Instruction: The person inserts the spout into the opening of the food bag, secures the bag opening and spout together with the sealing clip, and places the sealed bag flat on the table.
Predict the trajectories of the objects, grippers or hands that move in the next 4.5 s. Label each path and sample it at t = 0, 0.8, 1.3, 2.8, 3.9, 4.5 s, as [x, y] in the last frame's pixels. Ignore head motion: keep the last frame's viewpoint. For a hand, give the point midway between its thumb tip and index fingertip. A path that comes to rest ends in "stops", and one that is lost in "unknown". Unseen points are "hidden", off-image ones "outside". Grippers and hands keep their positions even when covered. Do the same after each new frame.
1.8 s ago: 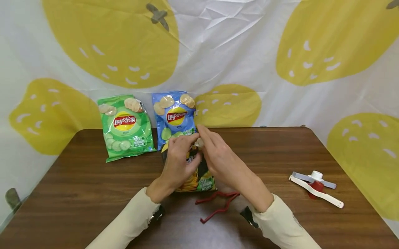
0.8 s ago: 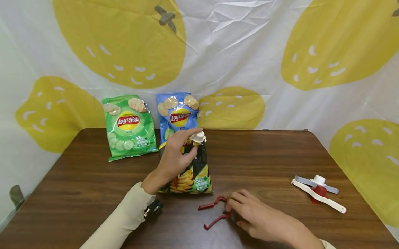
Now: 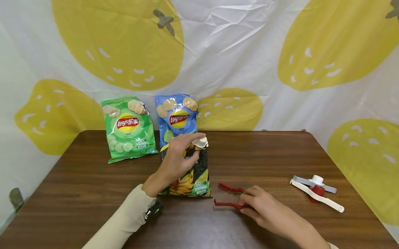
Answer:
black chip bag: [191, 173] [195, 179] [198, 185] [197, 189] [196, 181] [194, 176]
white spout: [200, 142] [209, 149] [212, 153] [211, 152] [211, 148] [213, 146]
red sealing clip: [233, 198] [217, 156] [211, 158] [209, 158] [208, 153] [204, 147]
left hand: [204, 142] [212, 150] [215, 152] [213, 153] [205, 142] [197, 143]
right hand: [241, 204] [227, 164] [219, 155] [209, 153] [210, 152] [211, 149]

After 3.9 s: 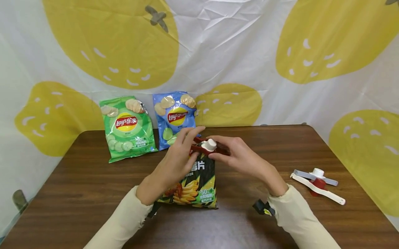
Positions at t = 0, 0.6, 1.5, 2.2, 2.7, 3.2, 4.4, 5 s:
black chip bag: [195, 178] [193, 173] [196, 168] [198, 172] [199, 181] [198, 182] [211, 164] [209, 163]
white spout: [209, 145] [212, 142] [214, 143] [215, 149] hidden hidden [230, 136] [231, 135]
red sealing clip: [206, 149] [202, 143] [202, 143] [203, 147] [202, 153] [201, 152] [221, 137] [227, 138]
left hand: [203, 138] [195, 140] [203, 143] [204, 149] [204, 155] [203, 155] [202, 164] [203, 164]
right hand: [208, 149] [209, 146] [211, 144] [208, 148] [207, 153] [205, 153] [223, 138] [230, 179]

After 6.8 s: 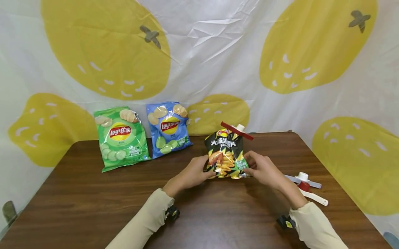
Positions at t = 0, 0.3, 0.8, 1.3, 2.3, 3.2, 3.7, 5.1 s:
black chip bag: [226, 154] [224, 157] [216, 158] stops
blue chip bag: [169, 128] [169, 128] [169, 128] [169, 128] [170, 128] [174, 137] [174, 138] [190, 172]
left hand: [216, 166] [215, 168] [205, 168] [175, 157] [163, 148] [165, 156] [165, 157] [175, 191]
right hand: [242, 163] [242, 164] [244, 159] [211, 151] [189, 141] [193, 149] [196, 150] [215, 187]

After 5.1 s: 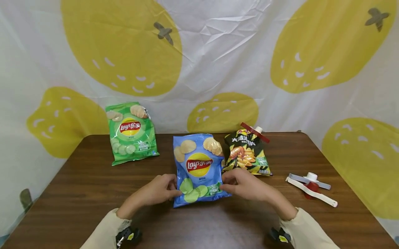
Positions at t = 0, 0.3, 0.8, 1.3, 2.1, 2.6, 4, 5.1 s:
white sealing clip: [312, 193] [312, 193] [312, 193] [312, 193] [304, 190] [303, 187] [256, 189] [209, 179]
red spout: [312, 188] [312, 188] [312, 188] [312, 188] [313, 188] [311, 186] [260, 193] [220, 174]
left hand: [183, 187] [184, 190] [182, 178] [200, 179] [248, 192] [255, 194] [248, 186] [209, 181]
right hand: [223, 185] [226, 189] [258, 182] [296, 169] [305, 185] [301, 183] [251, 187] [215, 174]

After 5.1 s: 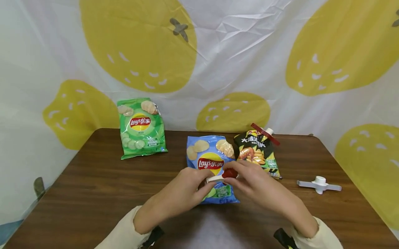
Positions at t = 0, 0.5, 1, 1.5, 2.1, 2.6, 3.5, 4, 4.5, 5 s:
blue chip bag: [211, 166] [211, 166] [211, 166] [211, 166] [211, 166] [211, 166] [211, 166] [211, 166] [211, 157] [207, 150]
white sealing clip: [218, 178] [219, 189] [220, 199] [217, 199] [222, 192] [219, 188] [224, 201] stops
red spout: [229, 174] [230, 183] [230, 191] [225, 192] [230, 185] [228, 184] [226, 182] [226, 174] [218, 148] [213, 158]
left hand: [217, 180] [215, 191] [216, 200] [209, 198] [210, 191] [207, 182] [205, 189] [202, 167] [187, 131] [185, 133]
right hand: [224, 174] [225, 182] [226, 193] [221, 193] [229, 185] [228, 183] [225, 179] [225, 169] [221, 147] [216, 154]

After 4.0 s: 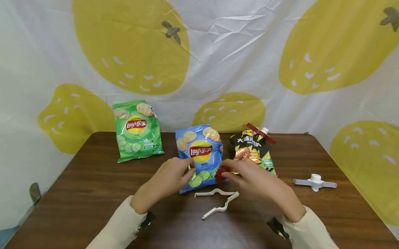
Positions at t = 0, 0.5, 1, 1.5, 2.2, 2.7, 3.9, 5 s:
blue chip bag: [200, 154] [201, 156] [196, 150] [188, 140] [192, 149] [193, 154] [192, 156] [193, 164]
red spout: [222, 173] [214, 148] [209, 158] [208, 150] [218, 150] [215, 148] [212, 151] [208, 148]
left hand: [198, 168] [183, 132] [181, 134] [176, 121] [194, 135] [199, 140] [196, 136] [202, 147]
right hand: [221, 169] [217, 147] [212, 154] [209, 149] [218, 151] [217, 147] [214, 151] [210, 148]

